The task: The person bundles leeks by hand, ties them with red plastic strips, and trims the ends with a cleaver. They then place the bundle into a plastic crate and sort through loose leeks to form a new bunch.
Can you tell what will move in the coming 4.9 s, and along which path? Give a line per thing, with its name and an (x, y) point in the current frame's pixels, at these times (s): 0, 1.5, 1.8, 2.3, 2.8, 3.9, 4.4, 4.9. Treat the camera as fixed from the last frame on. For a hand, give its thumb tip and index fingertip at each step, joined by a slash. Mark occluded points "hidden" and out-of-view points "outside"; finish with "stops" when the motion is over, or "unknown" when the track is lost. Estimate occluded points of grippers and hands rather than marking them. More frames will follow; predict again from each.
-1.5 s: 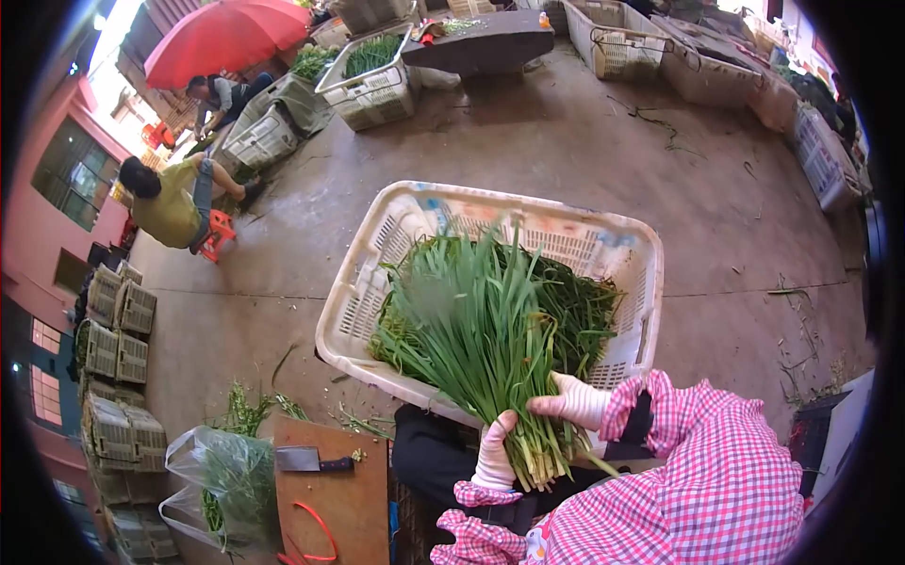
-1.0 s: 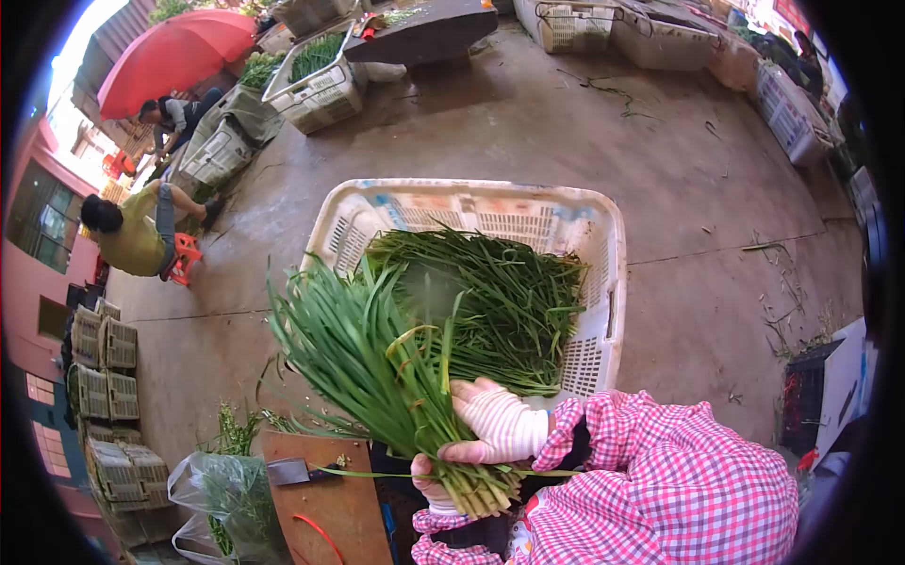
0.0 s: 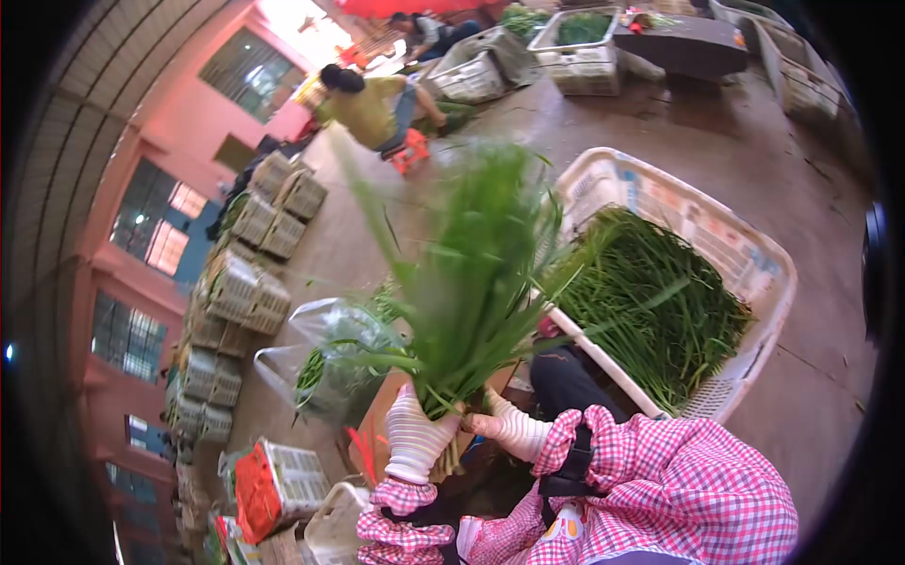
large bunch of green leeks: (460, 318) (295, 416) (281, 374) (331, 384) (329, 414) (311, 552) (427, 523) (380, 558)
small handful of leek stalks: hidden hidden hidden hidden hidden (436, 478) (359, 476) (380, 527)
left hand: (452, 406)/(426, 374) (320, 437)/(318, 420) (326, 415)/(314, 403) (351, 406)/(329, 399) (333, 422)/(344, 408) outside (397, 520)/(416, 510) (373, 558)/(367, 531)
right hand: (470, 424)/(458, 378) (340, 448)/(330, 432) (321, 416)/(313, 402) (356, 407)/(340, 392) (347, 418)/(343, 424) (457, 504)/(458, 501) (416, 469)/(418, 470) (394, 505)/(391, 503)

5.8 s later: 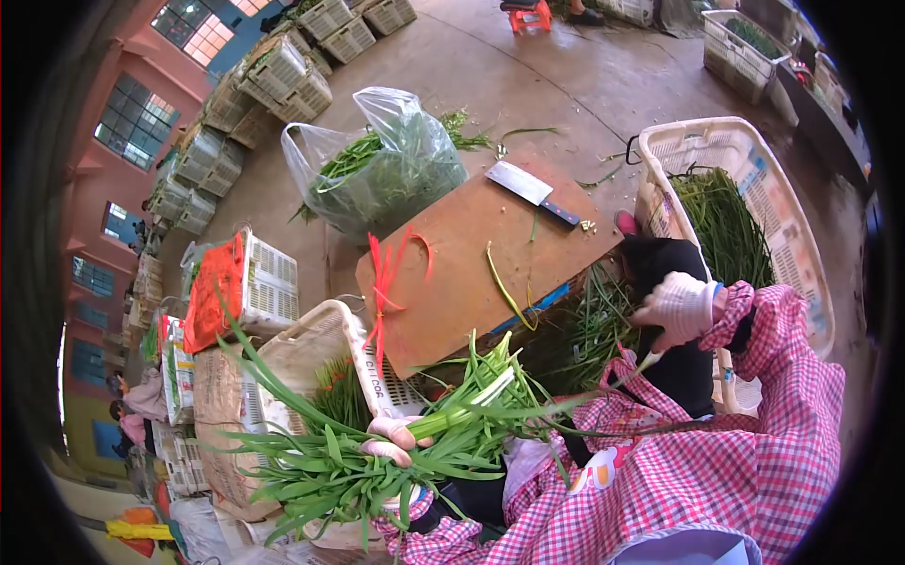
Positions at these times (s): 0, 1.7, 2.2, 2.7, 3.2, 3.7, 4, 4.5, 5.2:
large bunch of green leeks: (410, 455) (404, 386) (422, 403) (387, 376) (370, 382) (375, 380) (379, 380) (388, 387) (396, 380)
single red plastic strip: (427, 261) (427, 261) (427, 261) (427, 261) (423, 249) (488, 252) stops
small handful of leek stalks: (455, 407) (432, 355) (437, 382) (424, 339) (397, 338) (405, 338) (413, 338) (398, 327) (465, 221)
left hand: (390, 475)/(401, 459) (376, 402)/(384, 391) (373, 414)/(376, 413) (371, 392)/(378, 383) (358, 397)/(375, 386) (367, 386)/(377, 377) (378, 385)/(381, 380) (373, 396)/(379, 378) (374, 384)/(381, 353)
right hand: (659, 339)/(654, 322) (507, 250)/(500, 224) (510, 320)/(501, 312) (502, 335)/(491, 329) (432, 266)/(430, 264) (510, 242)/(513, 241) (492, 270)/(482, 254) (461, 322)/(463, 308) (502, 264)/(511, 262)

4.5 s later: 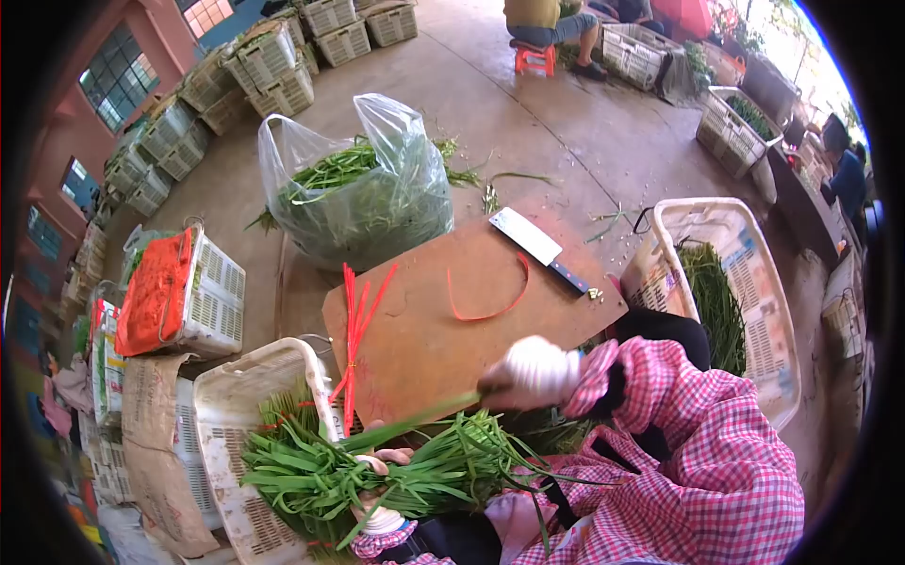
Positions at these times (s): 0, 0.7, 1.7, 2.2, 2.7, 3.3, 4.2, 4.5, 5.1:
large bunch of green leeks: (396, 477) (398, 464) (435, 502) (457, 516) (456, 520) (471, 503) (529, 514) (529, 516) (523, 532)
small handful of leek stalks: (424, 415) (481, 277) (493, 293) stops
left hand: (377, 488)/(383, 466) (372, 469)/(375, 428) (334, 548)/(329, 545) outside outside/(336, 564) (361, 536)/(354, 529) (543, 543)/(548, 517) (545, 543)/(547, 517) (515, 562)/(535, 539)
right hand: (491, 405)/(488, 387) (511, 328)/(517, 326) (593, 444)/(574, 402) (587, 492)/(567, 496) (554, 442)/(537, 436) (628, 362)/(623, 350) (569, 431)/(538, 411) (582, 413)/(554, 387) (597, 456)/(560, 431)

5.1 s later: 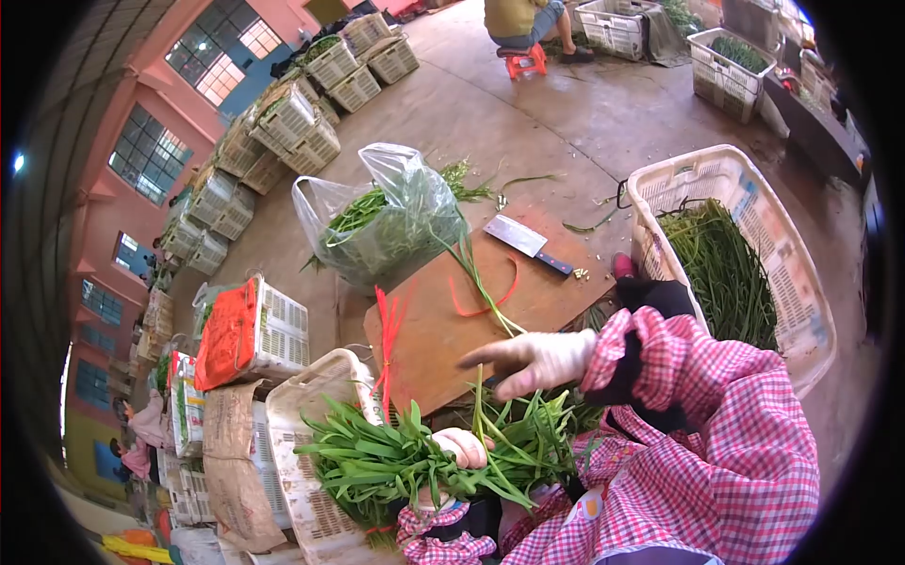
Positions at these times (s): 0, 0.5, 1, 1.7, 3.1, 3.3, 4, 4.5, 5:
large bunch of green leeks: (445, 455) (429, 453) (423, 441) (416, 464) (354, 470) (356, 467) (365, 448) (349, 458) (348, 458)
single thin leek stalk: (479, 405) (479, 407) (452, 202) (515, 284) stops
left hand: (434, 476)/(461, 466) (439, 473)/(457, 462) (378, 461)/(381, 439) (320, 497)/(328, 494) (248, 501)/(256, 482) (255, 491)/(271, 471) (263, 491)/(274, 463) (255, 503)/(265, 484) (252, 500)/(262, 483)
right hand: (496, 393)/(473, 375) (492, 403)/(467, 377) (451, 214)/(438, 205) (513, 385)/(507, 381) (604, 390)/(583, 360) (548, 454)/(525, 411) (548, 387)/(533, 403) (580, 427)/(543, 376) (587, 412)/(582, 397)

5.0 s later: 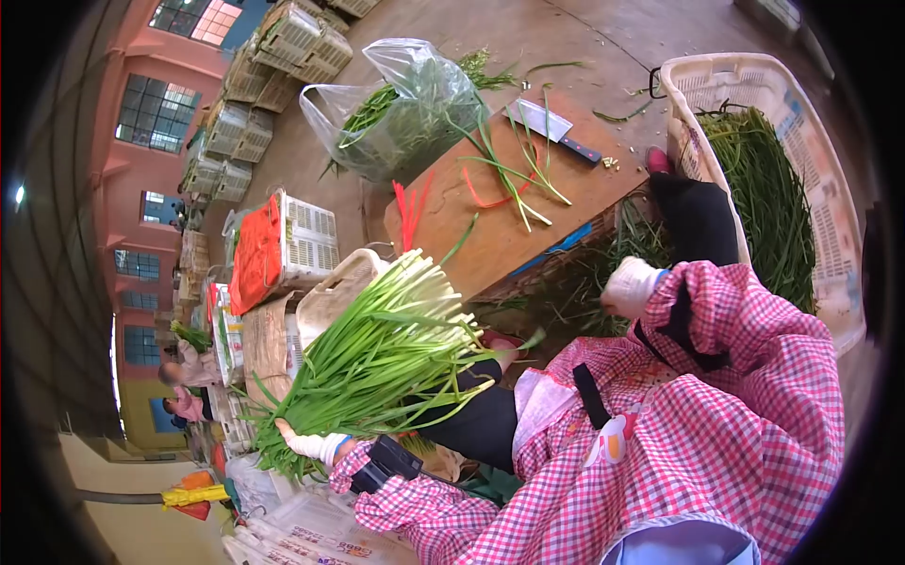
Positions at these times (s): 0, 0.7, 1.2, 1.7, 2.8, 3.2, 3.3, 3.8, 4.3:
large bunch of green leeks: (365, 364) (381, 343) (368, 340) (375, 332) (382, 335) (377, 335) (377, 333) (390, 315) (401, 324)
left hand: (271, 419)/(283, 400) (284, 397)/(295, 377) (275, 401)/(286, 382) (276, 400)/(286, 382) (273, 386)/(285, 363) (266, 388)/(276, 368) (267, 388)/(277, 369) (278, 384)/(287, 361) (292, 368)/(303, 342)
right hand: (612, 320)/(609, 301) (507, 358)/(514, 378) (628, 334)/(616, 304) (487, 366)/(479, 362) (497, 333)/(497, 341) (587, 333)/(580, 319) (571, 351)/(560, 339) (512, 362)/(506, 374) (555, 360)/(554, 365)

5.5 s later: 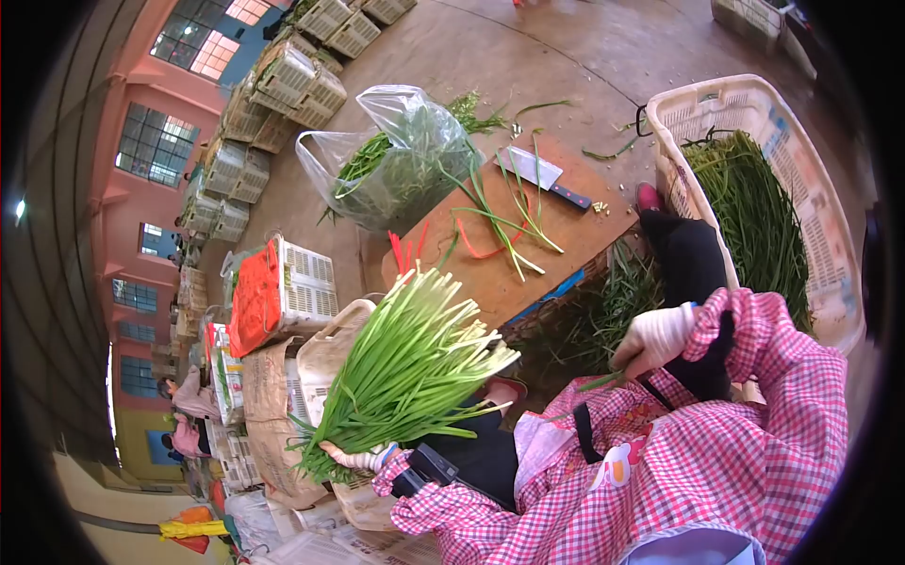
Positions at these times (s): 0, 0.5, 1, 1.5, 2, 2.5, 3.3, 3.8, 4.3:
large bunch of green leeks: (396, 370) (398, 373) (407, 380) (401, 381) (395, 384) (402, 382) (393, 391) (398, 396) (401, 404)
left hand: (319, 438)/(323, 413) (311, 437)/(316, 411) (309, 430)/(317, 399) (307, 433)/(312, 401) (303, 443)/(301, 410) (307, 440)/(307, 406) (306, 437)/(302, 409) (294, 442)/(302, 441) (298, 451)/(305, 451)
right hand: (629, 381)/(621, 372) (513, 336)/(501, 333) (508, 400)/(511, 409) (632, 367)/(631, 354) (507, 361)/(498, 356) (501, 370)/(499, 381) (548, 378)/(529, 364) (544, 392)/(545, 402) (549, 364)/(535, 345)

